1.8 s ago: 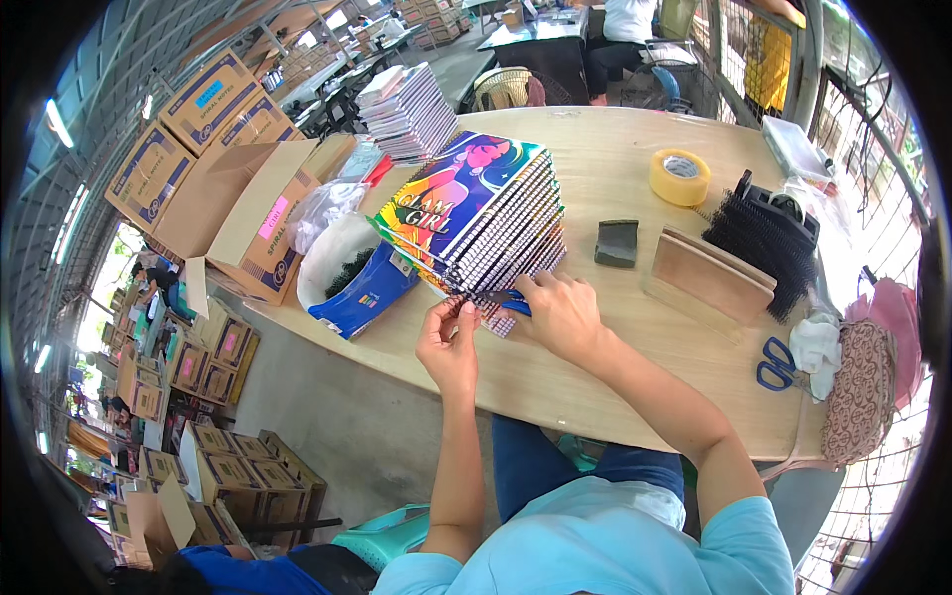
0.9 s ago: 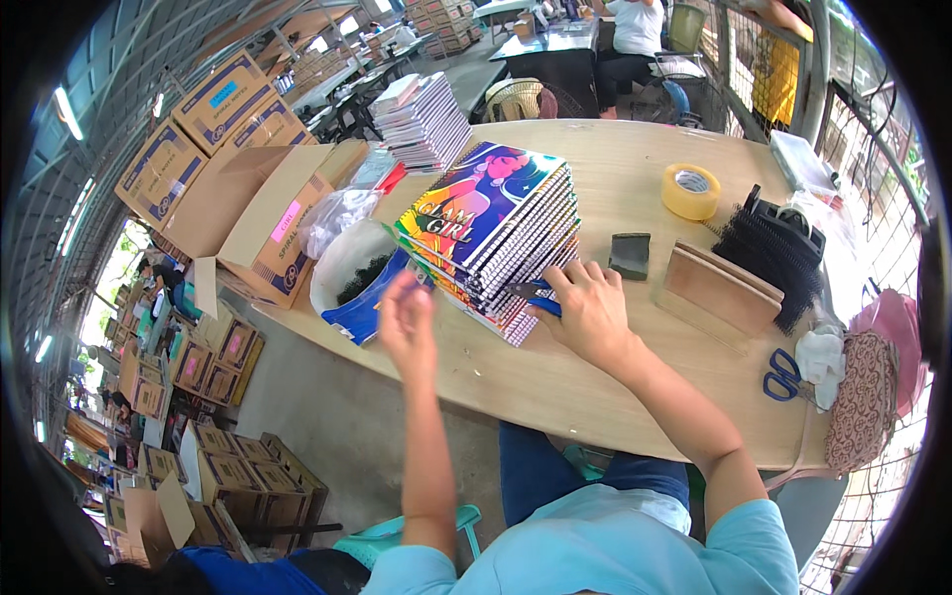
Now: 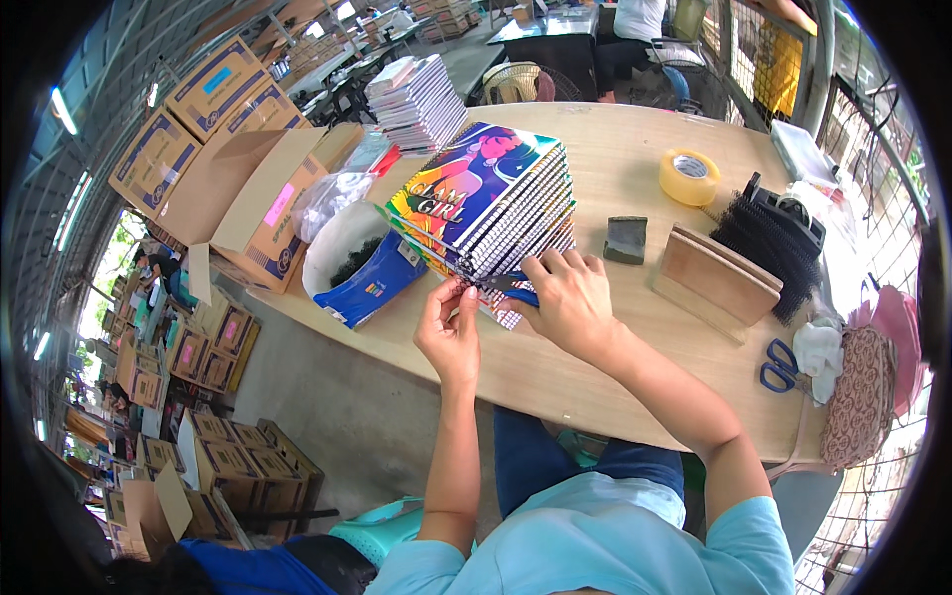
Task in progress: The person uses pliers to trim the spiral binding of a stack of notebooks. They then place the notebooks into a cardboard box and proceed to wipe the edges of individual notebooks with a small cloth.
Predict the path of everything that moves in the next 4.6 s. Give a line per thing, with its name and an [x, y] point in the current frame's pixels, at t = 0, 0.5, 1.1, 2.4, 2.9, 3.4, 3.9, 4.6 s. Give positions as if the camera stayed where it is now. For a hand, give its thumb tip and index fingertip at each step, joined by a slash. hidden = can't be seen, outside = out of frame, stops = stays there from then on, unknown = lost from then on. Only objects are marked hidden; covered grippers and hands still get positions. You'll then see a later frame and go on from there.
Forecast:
blue-handled cutting pliers: [513, 289] [505, 284] [512, 274] [515, 264] [509, 260] [520, 259] [553, 250] [573, 284]
left hand: [472, 291]/[458, 277] [471, 290]/[458, 278] [466, 283]/[456, 272] [469, 266]/[458, 259] [466, 267]/[456, 260] stops
right hand: [508, 307]/[535, 274] [504, 311]/[531, 281] [512, 299]/[537, 269] [514, 286]/[539, 252] [505, 284]/[531, 244] [512, 281]/[537, 244] [520, 251]/[535, 217] [553, 303]/[572, 275]

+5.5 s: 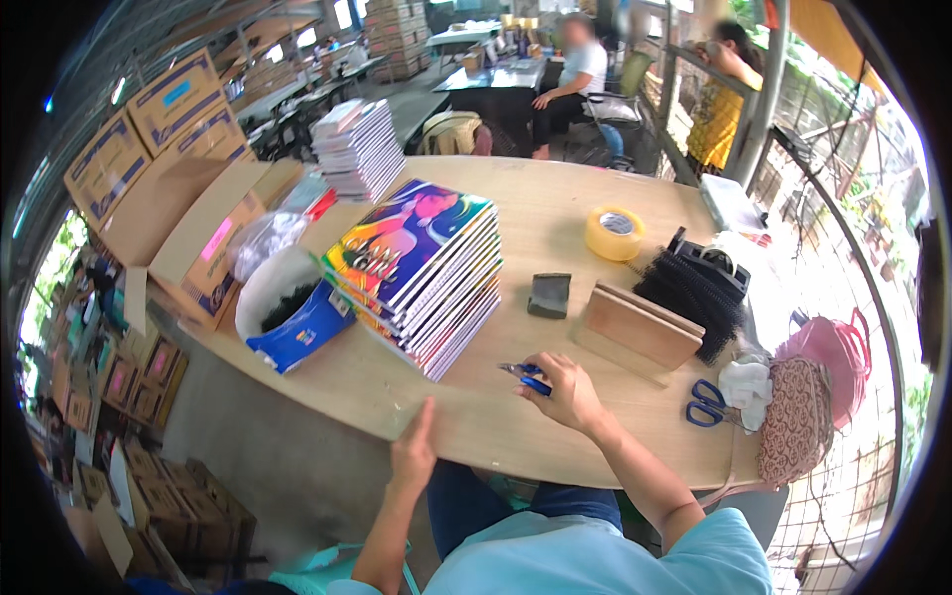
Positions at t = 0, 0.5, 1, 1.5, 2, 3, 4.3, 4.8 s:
blue-handled cutting pliers: [528, 376] [533, 353] [441, 331] [436, 338] [454, 337] [451, 358] [447, 352] [451, 370]
left hand: [426, 427]/[425, 400] [308, 252]/[297, 230] [436, 275]/[446, 232] [438, 277]/[448, 231] [437, 303]/[452, 227] [430, 299]/[450, 226] stops
right hand: [521, 393]/[533, 368] [525, 372]/[534, 342] [434, 353]/[452, 314] [431, 354]/[445, 322] [445, 358]/[461, 322] [439, 351]/[439, 349] [439, 370]/[453, 340] [436, 366]/[439, 364]

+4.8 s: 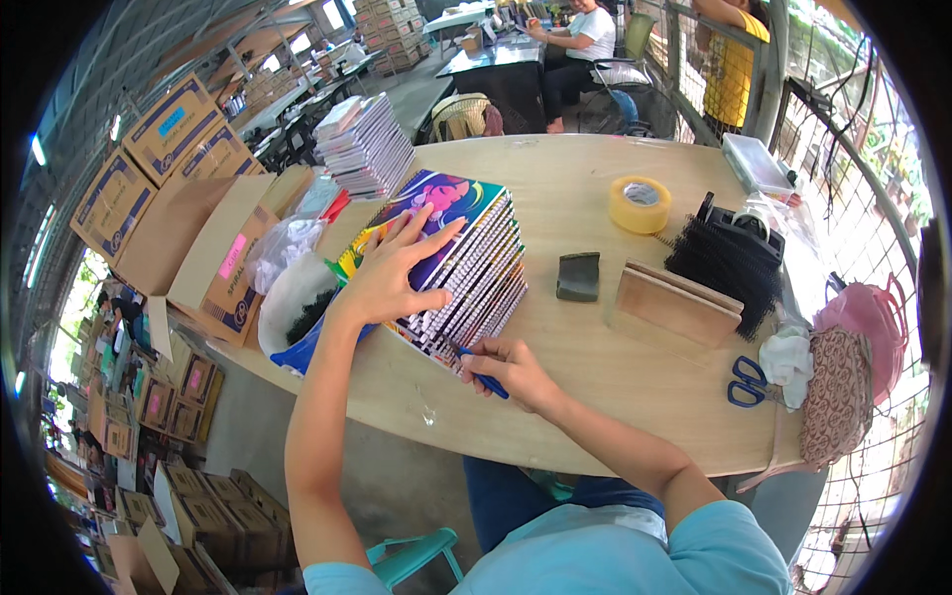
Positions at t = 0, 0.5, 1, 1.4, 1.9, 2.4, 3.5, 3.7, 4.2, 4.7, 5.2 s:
blue-handled cutting pliers: [479, 369] [473, 354] [478, 350] [472, 361] [468, 366] [474, 365] [482, 365] [491, 379] [492, 383] [486, 385] [484, 373]
right hand: [462, 368]/[467, 363] [472, 372]/[480, 334] [470, 367]/[481, 345] [467, 372]/[474, 362] [463, 380]/[472, 355] [472, 375]/[484, 352] [479, 378]/[489, 354] [478, 371]/[481, 376] [479, 376]/[481, 383] [478, 388]/[482, 389] [488, 382]/[492, 378]

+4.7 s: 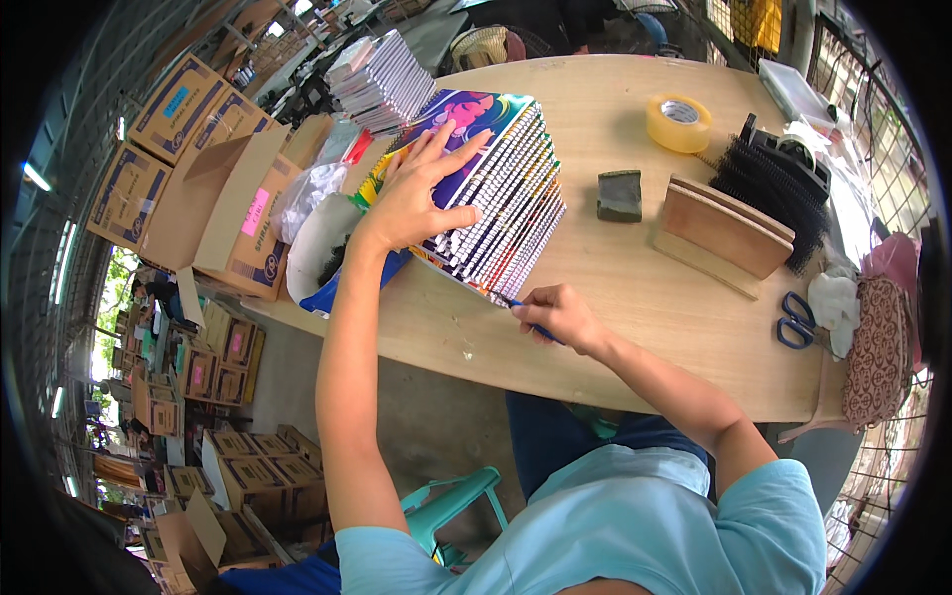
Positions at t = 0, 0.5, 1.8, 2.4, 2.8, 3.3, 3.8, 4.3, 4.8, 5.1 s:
blue-handled cutting pliers: [525, 314] [523, 301] [530, 304] [530, 304] [524, 298] [530, 308] [535, 300] [552, 298] [533, 311] [533, 311]
right hand: [516, 317]/[521, 318] [527, 311]/[531, 307] [532, 320]/[538, 298] [535, 319]/[536, 296] [538, 310]/[537, 294] [537, 324]/[533, 296] [535, 313]/[540, 297] [534, 308]/[544, 303] [541, 327]/[541, 302] [541, 327]/[540, 302]

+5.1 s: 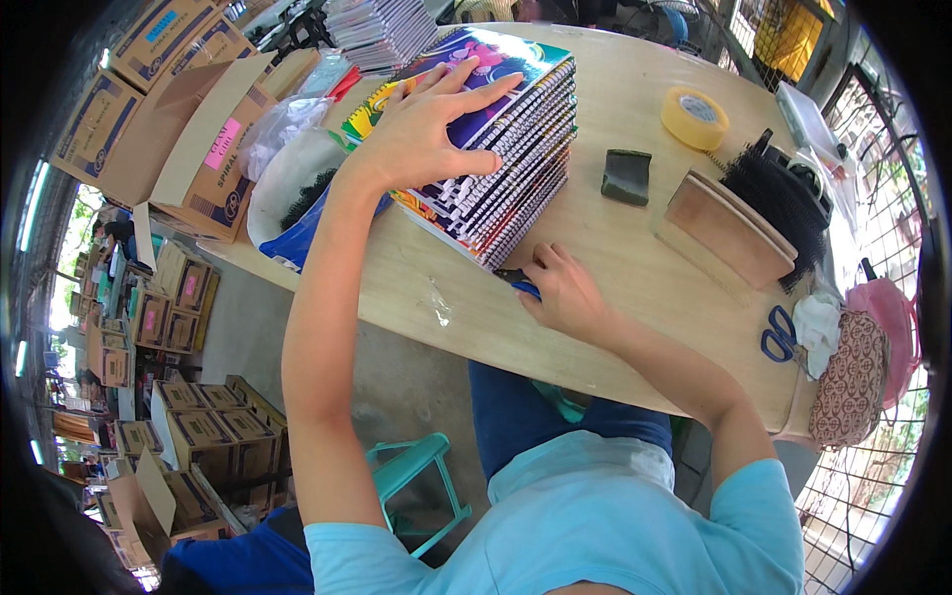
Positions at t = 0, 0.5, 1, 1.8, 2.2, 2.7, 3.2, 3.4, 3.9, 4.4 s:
blue-handled cutting pliers: [521, 281] [572, 281] [668, 291] [674, 296] stops
tall spiral notebook stack with purple and yellow cover: [479, 138] [479, 138] [479, 138] [471, 126] [473, 63] [448, 17] [438, 5] stops
left hand: [484, 163]/[520, 81] [491, 175]/[511, 81] [348, 234]/[319, 220] [445, 229]/[417, 201] [462, 153]/[427, 130] [451, 98]/[416, 89] [448, 88]/[415, 81] [454, 80]/[418, 70] [532, 130]/[495, 123] [367, 324]/[364, 312]
right hand: [527, 299]/[528, 272] [578, 302]/[587, 275] [637, 313]/[660, 270] [518, 197]/[542, 192] [532, 77]/[516, 99] [505, 24]/[491, 49] [497, 14]/[485, 39] [519, 29]/[516, 49] [514, 265]/[525, 225] [482, 234]/[501, 214]

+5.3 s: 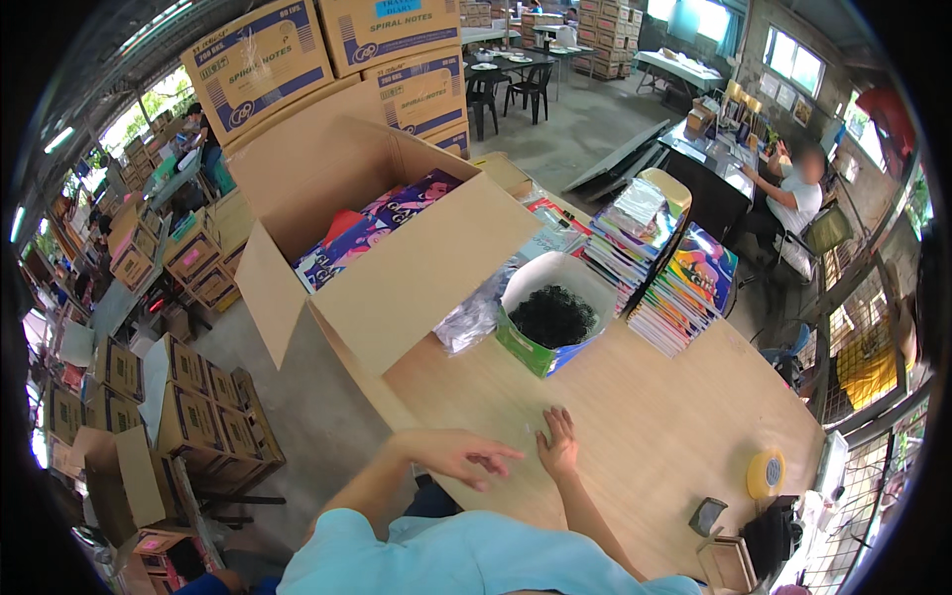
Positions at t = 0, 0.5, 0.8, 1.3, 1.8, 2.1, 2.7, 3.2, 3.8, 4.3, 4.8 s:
notebook stack with blue and green Glam Girl cover: [342, 253] [342, 253] [342, 253] [342, 253] [342, 253] [342, 253] [345, 248] [353, 252] [296, 173] [302, 193] [639, 461]
red sheet: [341, 226] [341, 226] [346, 256] [352, 236] stops
left hand: [486, 494]/[519, 456] [360, 209]/[366, 211] [404, 227]/[408, 236] [389, 264]/[390, 277] [382, 261]/[386, 276] [392, 263]/[396, 278] [364, 243]/[370, 261] [358, 260]/[367, 276] [271, 178]/[319, 174] [281, 158]/[338, 163] [633, 418]/[631, 426]
right hand: [543, 433]/[549, 412] [562, 379]/[566, 374] [501, 351]/[504, 348] [499, 380]/[502, 376] [499, 398]/[502, 395] [493, 397]/[496, 394] [421, 305]/[443, 296] [370, 262]/[401, 247] [373, 186]/[412, 211] [373, 202]/[383, 211] [644, 489]/[647, 481]

